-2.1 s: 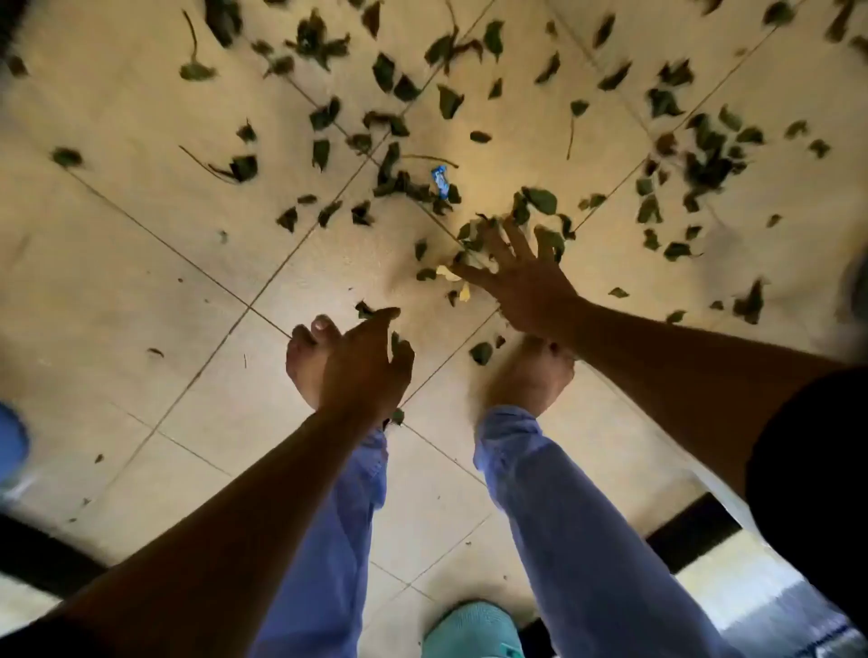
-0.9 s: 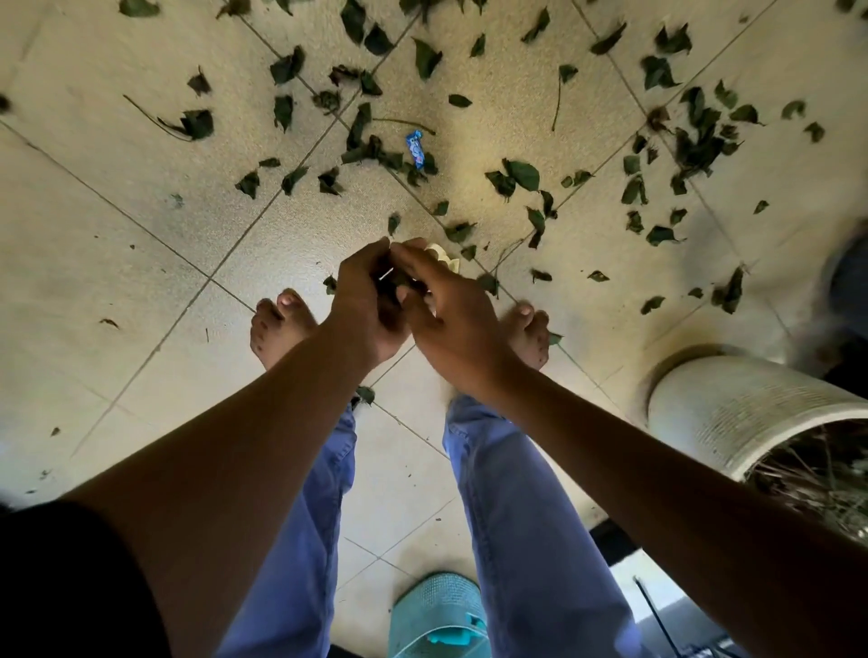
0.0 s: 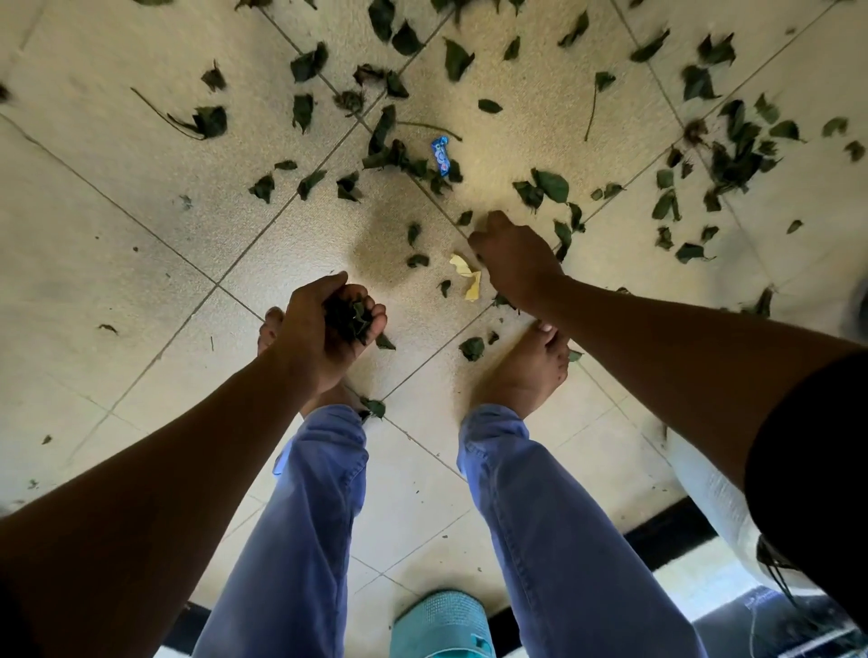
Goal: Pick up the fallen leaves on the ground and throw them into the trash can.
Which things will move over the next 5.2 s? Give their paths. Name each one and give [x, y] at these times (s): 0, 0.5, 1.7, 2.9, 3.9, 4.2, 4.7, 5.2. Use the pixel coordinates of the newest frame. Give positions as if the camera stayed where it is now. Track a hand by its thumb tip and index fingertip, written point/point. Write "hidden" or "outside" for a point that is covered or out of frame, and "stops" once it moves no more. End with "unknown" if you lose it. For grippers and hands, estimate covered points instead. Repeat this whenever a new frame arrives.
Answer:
bunch of green leaves: [349, 317] [349, 319] [373, 328] [396, 306] [385, 330] [360, 355] [338, 382] [305, 396]
broad green leaf: [551, 185] [551, 185] [551, 185] [446, 253] hidden hidden hidden hidden
small round green leaf: [472, 349] [472, 349] [472, 349] [472, 349] [472, 349] [472, 349] [471, 350] [482, 330]
left hand: [350, 277]/[355, 297] [348, 277]/[356, 301] [377, 286]/[392, 312] [396, 268]/[419, 287] [393, 301]/[386, 315] [377, 318]/[365, 334] [360, 346]/[345, 366] [322, 357]/[307, 381]
right hand: [502, 258]/[484, 249] [483, 230]/[471, 229] [511, 262]/[500, 259] [443, 250]/[446, 238] [494, 307]/[516, 272] [523, 297]/[516, 286] [474, 370]/[494, 345] [496, 343]/[498, 340]

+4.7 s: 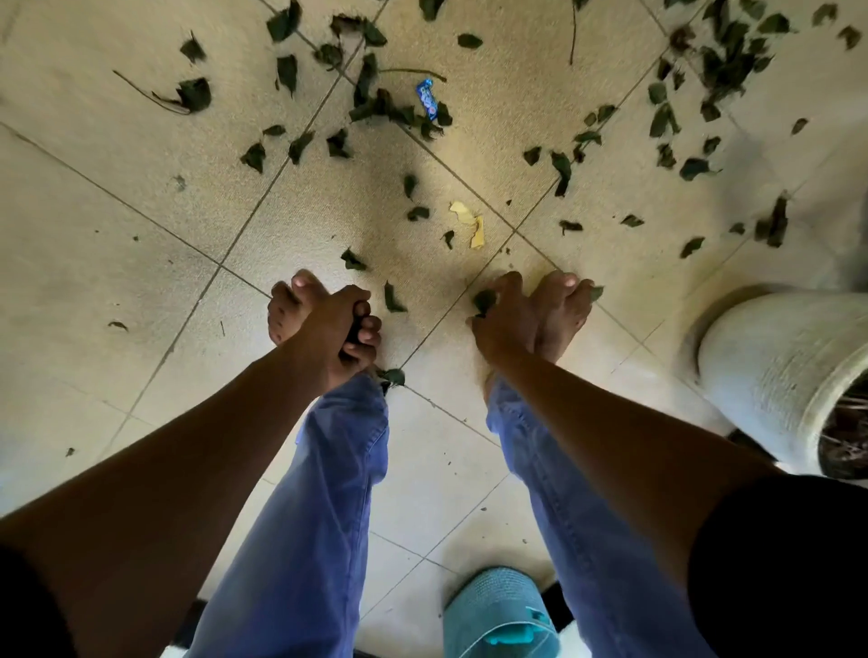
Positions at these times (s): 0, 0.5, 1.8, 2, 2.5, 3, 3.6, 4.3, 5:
bunch of green leaves: [353, 334] [320, 353] [370, 338] [373, 349] [391, 326] [457, 305] [409, 302] [306, 310] [270, 352]
small round green leaf: [483, 301] [490, 284] [572, 292] [573, 284] [579, 273] hidden hidden hidden hidden
left hand: [370, 298]/[358, 313] [333, 314]/[321, 334] [395, 314]/[382, 325] [395, 323]/[383, 334] [414, 300]/[402, 311] [463, 274]/[465, 288] [422, 269]/[416, 286] [315, 260]/[311, 286] [297, 309]/[277, 330]
right hand: [489, 314]/[506, 288] [508, 289]/[509, 288] [588, 313]/[585, 301] [590, 304]/[580, 295] [587, 288]/[584, 270] [483, 297]/[488, 282] [441, 329]/[420, 309] [384, 403]/[381, 362] [395, 335]/[403, 318]

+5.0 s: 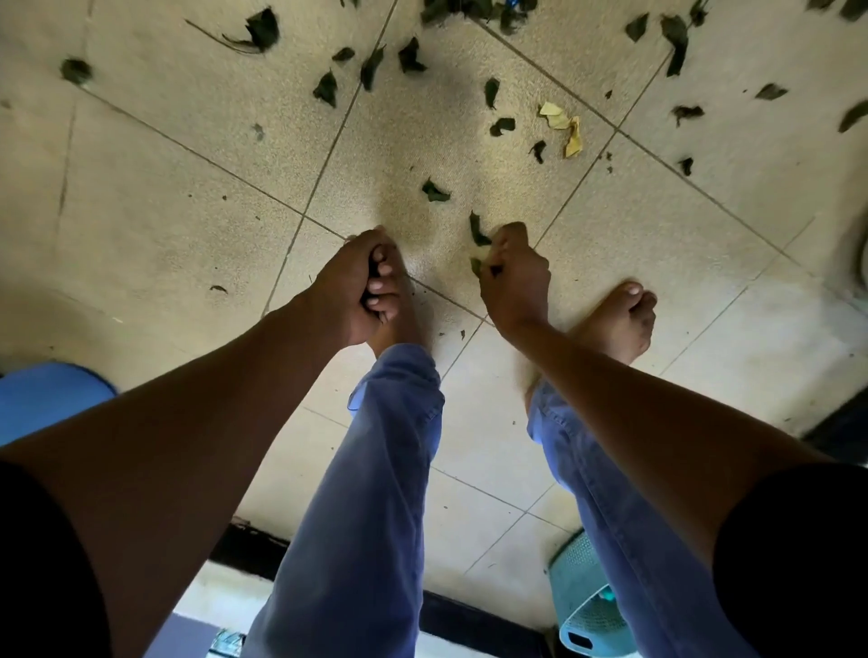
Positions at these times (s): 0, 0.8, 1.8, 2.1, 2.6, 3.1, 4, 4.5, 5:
bunch of green leaves: [370, 282] [342, 284] [343, 252] [346, 249] [271, 193] [206, 192] [270, 239] [269, 257] [257, 249]
left hand: [391, 236]/[376, 256] [359, 232]/[345, 255] [357, 201]/[343, 223] [355, 194]/[345, 216] [296, 143]/[302, 133] [219, 136]/[218, 136] [252, 165]/[261, 197] [253, 192]/[262, 217] [250, 195]/[253, 220]
right hand: [488, 265]/[497, 244] [440, 216]/[432, 213] [497, 115]/[489, 110] [478, 113]/[466, 112] [290, 182]/[264, 177] [204, 158]/[175, 140] [363, 71]/[357, 61] [355, 80]/[346, 77] [321, 112]/[304, 103]

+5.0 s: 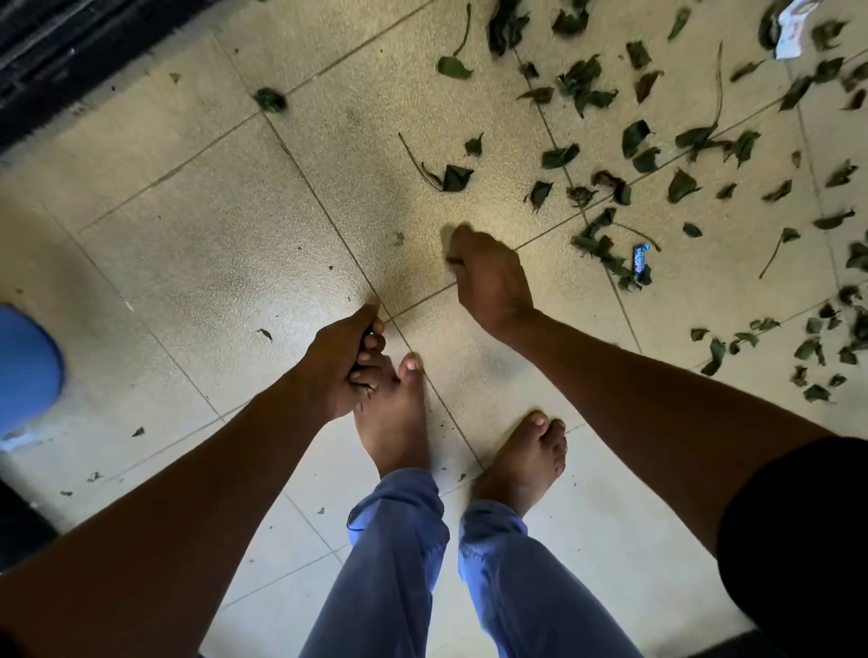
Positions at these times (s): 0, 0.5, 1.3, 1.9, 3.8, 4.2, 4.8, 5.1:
bunch of green leaves: [362, 355] [340, 336] [344, 340] [327, 349] [278, 336] [319, 381] [255, 369] [289, 408]
dark leaf with long stem: [456, 178] [465, 179] [423, 193] [434, 180] hidden hidden hidden hidden
left hand: [380, 304]/[375, 332] [359, 277]/[353, 305] [360, 278]/[356, 306] [341, 287]/[338, 318] [278, 304]/[296, 300] [358, 363]/[358, 357] [248, 312]/[252, 336] [288, 358]/[291, 386]
right hand: [464, 263]/[457, 250] [467, 178]/[459, 171] [434, 202]/[421, 192] [436, 183]/[431, 177] [266, 320]/[261, 316] [297, 128]/[256, 89] [283, 13]/outside [285, 45]/[263, 45]

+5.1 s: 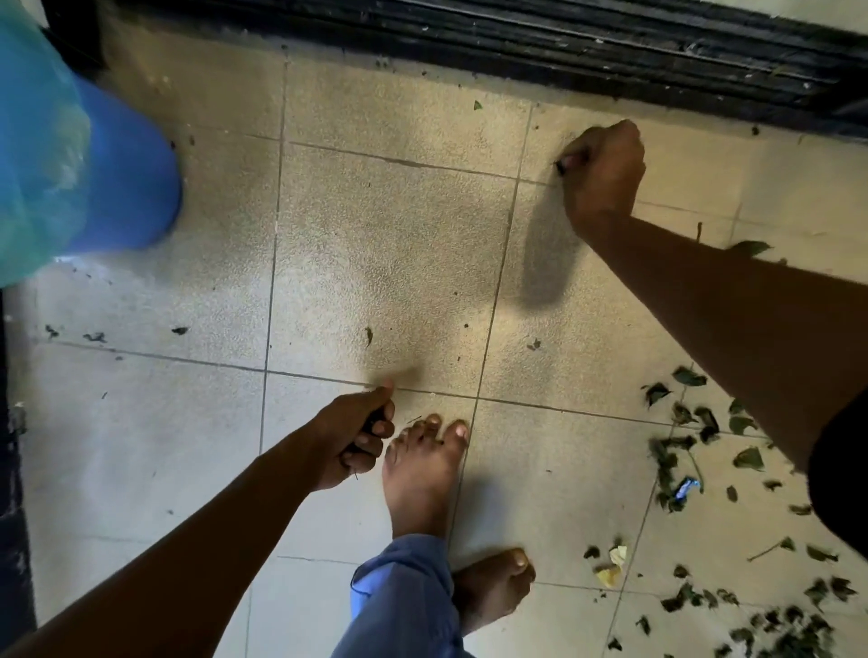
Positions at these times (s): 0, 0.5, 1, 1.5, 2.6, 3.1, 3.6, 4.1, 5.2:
bunch of green leaves: [366, 431] [342, 479] [345, 480] [566, 628] outside outside [653, 533] [635, 528] [663, 540]
left hand: [391, 385]/[383, 414] [370, 433]/[356, 468] [354, 424]/[358, 459] [575, 543]/[603, 641] outside [836, 529]/outside [669, 489]/[676, 522] [649, 488]/[655, 527] [679, 499]/[682, 534]
right hand: [585, 164]/[571, 152] [388, 348]/[366, 324] [386, 396]/[377, 393] outside outside outside [730, 521]/[731, 513] [736, 510]/[729, 504] [660, 454]/[700, 428]

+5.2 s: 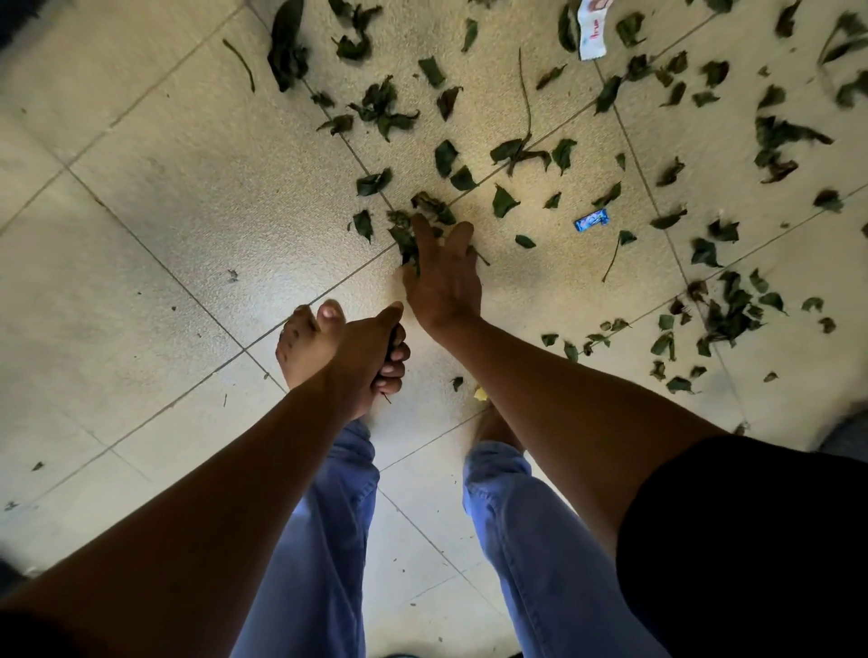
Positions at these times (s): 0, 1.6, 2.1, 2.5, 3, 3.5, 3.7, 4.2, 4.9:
bunch of green leaves: [388, 355] [398, 328] [410, 320] [395, 340] [380, 361] [395, 343] [383, 331] [354, 316] [388, 303]
right hand: [410, 268]/[419, 217] [391, 346]/[412, 304] [418, 297]/[431, 265] [422, 301]/[422, 276] [471, 249]/[467, 225] [461, 257]/[465, 255] [426, 254]/[430, 256] [362, 315]/[356, 325] [416, 279]/[452, 259]

